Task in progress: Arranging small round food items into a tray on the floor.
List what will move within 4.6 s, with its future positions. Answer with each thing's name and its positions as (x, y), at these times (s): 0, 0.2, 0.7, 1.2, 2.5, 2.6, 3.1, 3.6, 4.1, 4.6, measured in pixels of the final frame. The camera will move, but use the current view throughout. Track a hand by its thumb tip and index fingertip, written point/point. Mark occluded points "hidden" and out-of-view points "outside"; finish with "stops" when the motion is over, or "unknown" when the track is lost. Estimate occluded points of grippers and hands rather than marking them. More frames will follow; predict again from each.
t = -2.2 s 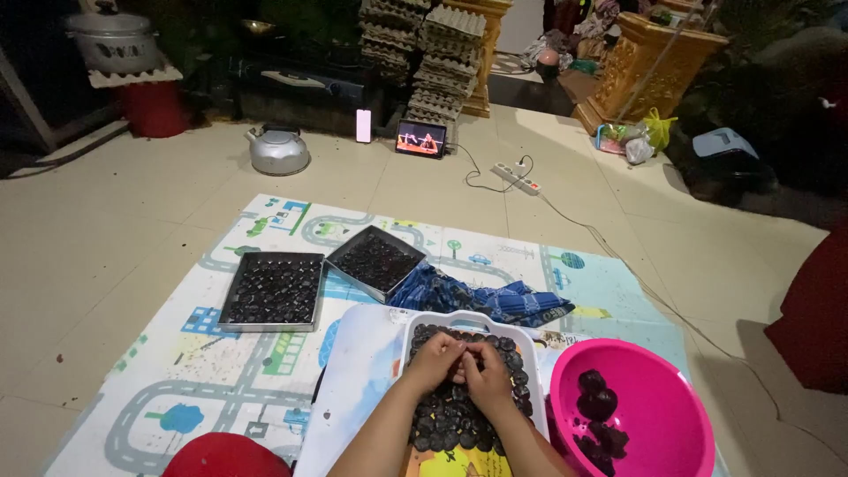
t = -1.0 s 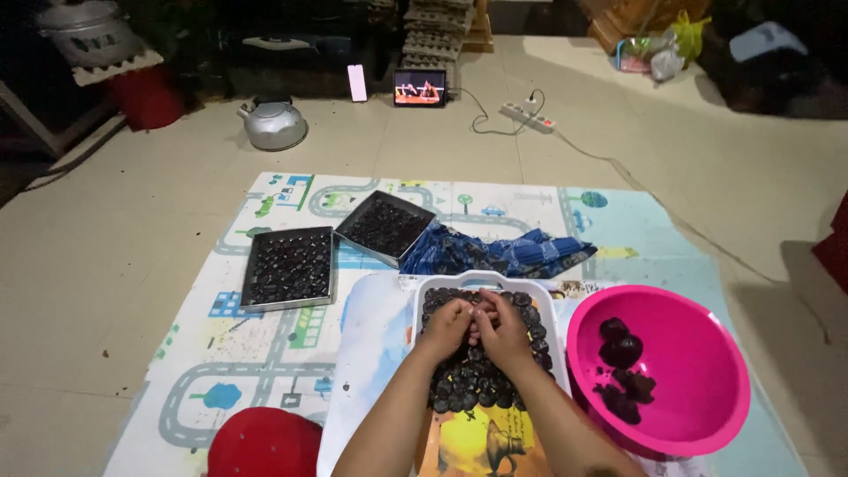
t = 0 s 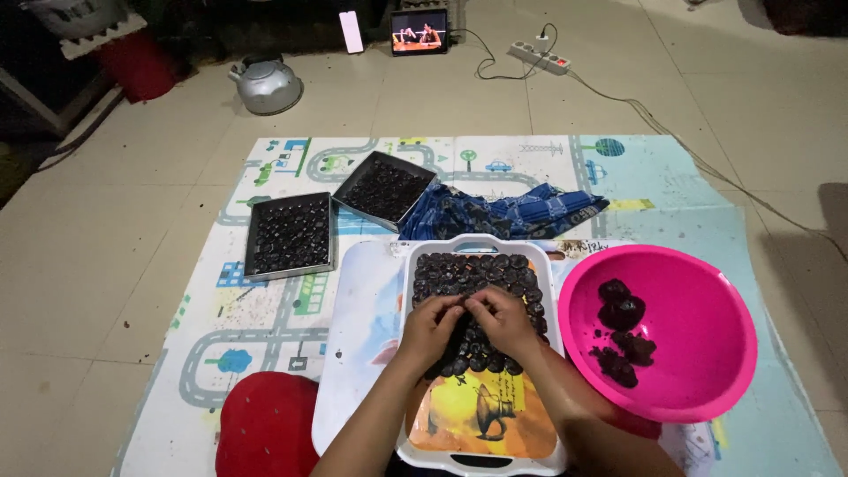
right hand: (470, 303)/(469, 305) (470, 303)/(469, 301) (470, 305)/(468, 296) (469, 308)/(463, 292) (470, 305)/(465, 286) (468, 306)/(464, 287) (470, 307)/(471, 291) (469, 304)/(467, 285) (467, 304)/(459, 292) (470, 304)/(463, 293)

